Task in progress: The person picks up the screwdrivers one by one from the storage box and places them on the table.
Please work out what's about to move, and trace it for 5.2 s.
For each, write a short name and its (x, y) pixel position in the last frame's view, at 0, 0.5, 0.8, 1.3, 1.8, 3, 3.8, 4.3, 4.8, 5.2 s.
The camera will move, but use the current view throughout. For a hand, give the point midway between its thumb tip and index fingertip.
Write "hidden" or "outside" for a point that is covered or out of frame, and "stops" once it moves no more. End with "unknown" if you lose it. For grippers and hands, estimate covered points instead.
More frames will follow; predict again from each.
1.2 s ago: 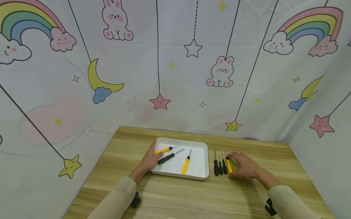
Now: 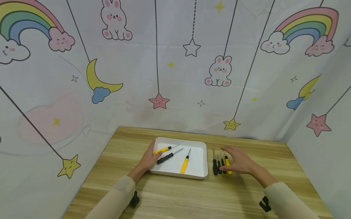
right hand: (216, 156) (213, 155) (211, 154) (207, 153) (202, 151) (200, 148) (201, 149) (202, 151) stops

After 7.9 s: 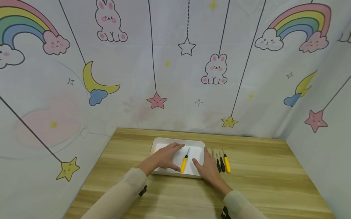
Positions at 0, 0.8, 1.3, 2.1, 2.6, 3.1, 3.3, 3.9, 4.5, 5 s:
yellow-handled screwdriver: (185, 161) (185, 161) (185, 161) (185, 161) (185, 156) (180, 154) (178, 153) (172, 151) (168, 149) (164, 147)
left hand: (180, 156) (183, 161) (183, 163) (184, 163) (183, 158) (179, 155) (177, 154) (171, 152) (167, 150) (163, 149)

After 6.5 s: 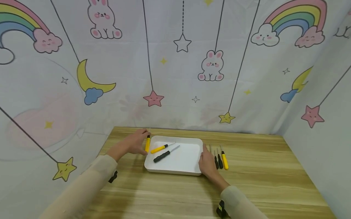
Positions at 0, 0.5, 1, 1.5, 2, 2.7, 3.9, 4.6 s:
yellow-handled screwdriver: (148, 142) (144, 145) (143, 149) (143, 152) (143, 153) (144, 153) (144, 152) (143, 155)
left hand: (148, 143) (144, 146) (142, 150) (142, 153) (142, 154) (143, 154) (143, 152) (143, 147)

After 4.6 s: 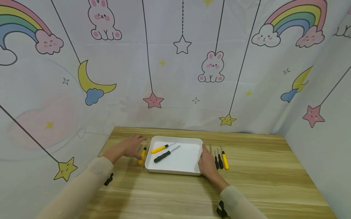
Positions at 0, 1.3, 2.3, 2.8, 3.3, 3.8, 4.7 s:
left hand: (143, 148) (148, 144) (154, 147) (156, 150) (157, 153) (159, 154) (161, 155)

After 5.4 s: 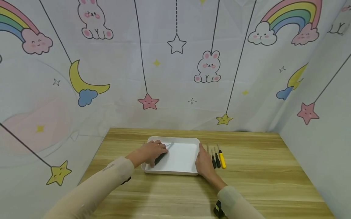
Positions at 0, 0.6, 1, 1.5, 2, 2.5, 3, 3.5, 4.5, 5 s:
black-handled screwdriver: (163, 154) (163, 154) (163, 151) (161, 146) (157, 145) (154, 144) (151, 142) (146, 142) (140, 141) (137, 143)
left hand: (159, 158) (160, 158) (161, 155) (159, 151) (156, 150) (153, 149) (151, 147) (146, 146) (139, 146) (136, 148)

